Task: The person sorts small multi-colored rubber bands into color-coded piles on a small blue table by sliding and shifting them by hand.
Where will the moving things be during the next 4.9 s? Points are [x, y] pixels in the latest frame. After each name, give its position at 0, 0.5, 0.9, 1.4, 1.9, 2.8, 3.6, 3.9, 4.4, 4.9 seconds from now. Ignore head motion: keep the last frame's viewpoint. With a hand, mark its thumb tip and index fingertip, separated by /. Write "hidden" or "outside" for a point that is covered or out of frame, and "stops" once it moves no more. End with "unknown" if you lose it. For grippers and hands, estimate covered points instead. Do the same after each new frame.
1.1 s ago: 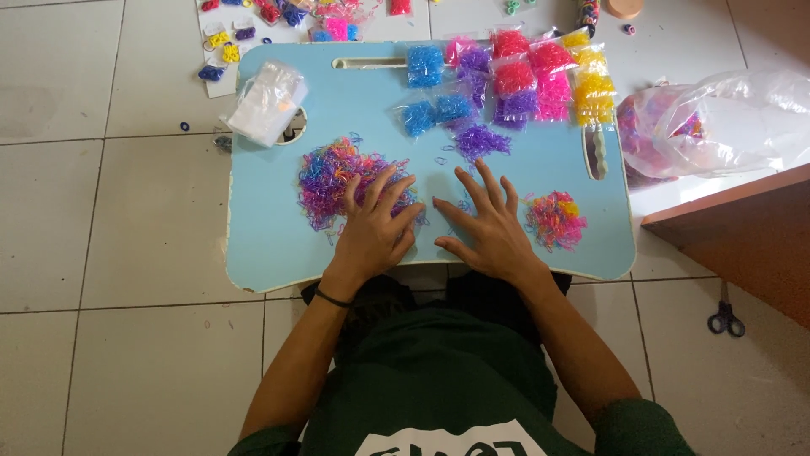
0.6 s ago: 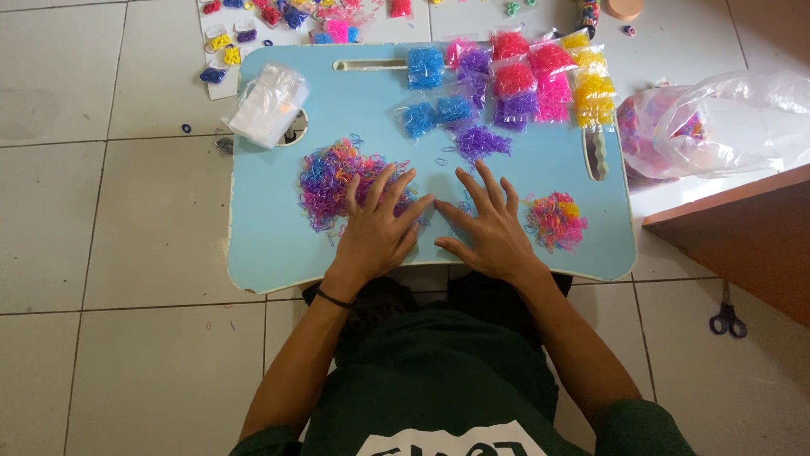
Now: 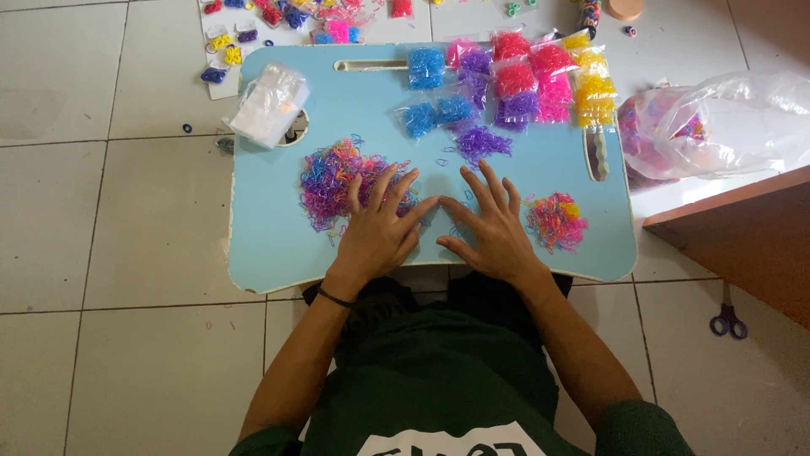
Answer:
small bunch of purple rubber bands: [467, 201] [467, 201] [467, 201] [467, 201] [467, 201] [478, 164] hidden hidden hidden hidden
left hand: [417, 223]/[436, 199] [418, 224]/[436, 201] [419, 225]/[436, 203] [419, 223]/[433, 198] [417, 221]/[428, 200] [412, 217]/[423, 196] [399, 208]/[415, 186] [398, 205]/[414, 184] [399, 210]/[411, 193] [421, 231]/[433, 216]
right hand: [434, 239]/[439, 200] [435, 239]/[437, 203] [434, 241]/[438, 209] [437, 230]/[444, 201] [431, 235]/[430, 195] [474, 203]/[472, 176] [463, 231]/[456, 222] [447, 228]/[444, 215] [452, 224]/[443, 213] [450, 220]/[438, 212]

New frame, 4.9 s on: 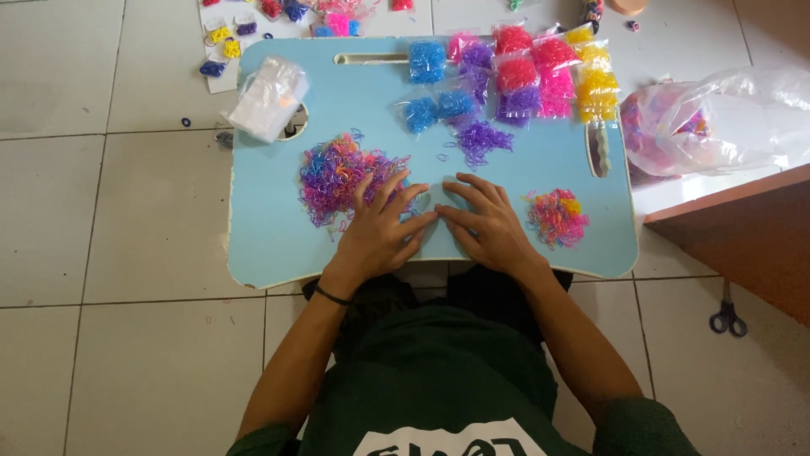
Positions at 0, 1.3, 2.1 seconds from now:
left hand: [420, 230]/[432, 215] [420, 227]/[435, 212] [384, 203]/[397, 185]
right hand: [449, 220]/[437, 211] [454, 211]/[447, 194] [422, 248]/[414, 229]

